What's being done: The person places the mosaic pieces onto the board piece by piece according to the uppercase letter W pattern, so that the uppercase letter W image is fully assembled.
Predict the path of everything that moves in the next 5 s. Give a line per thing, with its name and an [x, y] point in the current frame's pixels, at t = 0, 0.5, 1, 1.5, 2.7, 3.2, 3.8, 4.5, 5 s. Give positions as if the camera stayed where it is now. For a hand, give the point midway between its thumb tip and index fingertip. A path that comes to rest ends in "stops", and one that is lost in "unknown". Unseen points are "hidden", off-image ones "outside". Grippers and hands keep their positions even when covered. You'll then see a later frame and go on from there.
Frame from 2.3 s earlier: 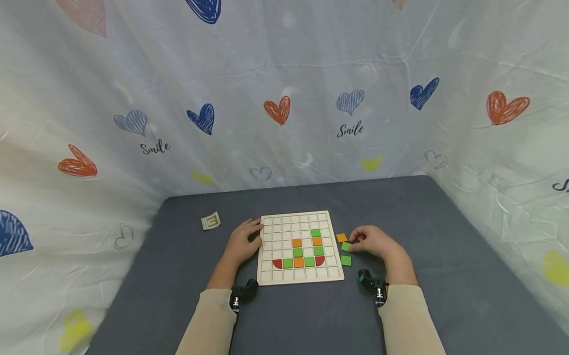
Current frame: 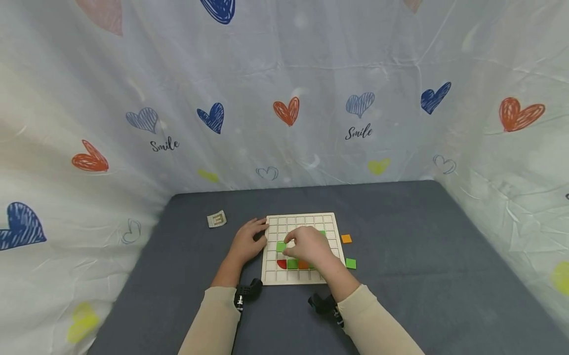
orange square mosaic tile: [346, 239] [346, 239] [346, 239] [346, 239] [346, 239] [346, 239] [346, 240] [348, 226] [328, 218]
right hand: [281, 249] [280, 257] [279, 256] [281, 254] [327, 220] [347, 229] [348, 241] [350, 228] [330, 220]

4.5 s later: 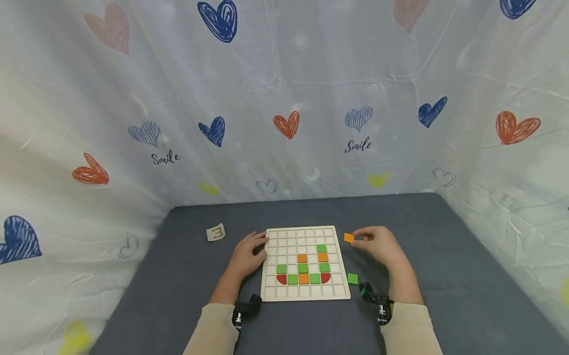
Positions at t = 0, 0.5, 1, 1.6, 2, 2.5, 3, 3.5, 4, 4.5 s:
orange square mosaic tile: [349, 238] [328, 229] [304, 237] [285, 248] [281, 256] stops
right hand: [351, 240] [330, 232] [306, 240] [285, 250] [281, 258] [280, 261] [282, 257] [302, 256] [328, 253] [352, 274]

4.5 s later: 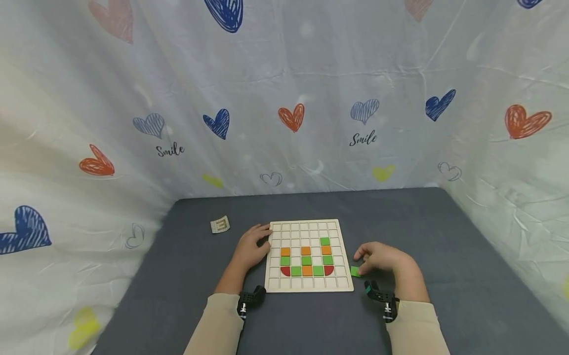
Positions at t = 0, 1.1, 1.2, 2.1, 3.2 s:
green square mosaic tile: [355, 271] [353, 254] [354, 251] [320, 224] [285, 243]
right hand: [355, 268] [355, 257] [356, 254] [322, 226] [286, 245]

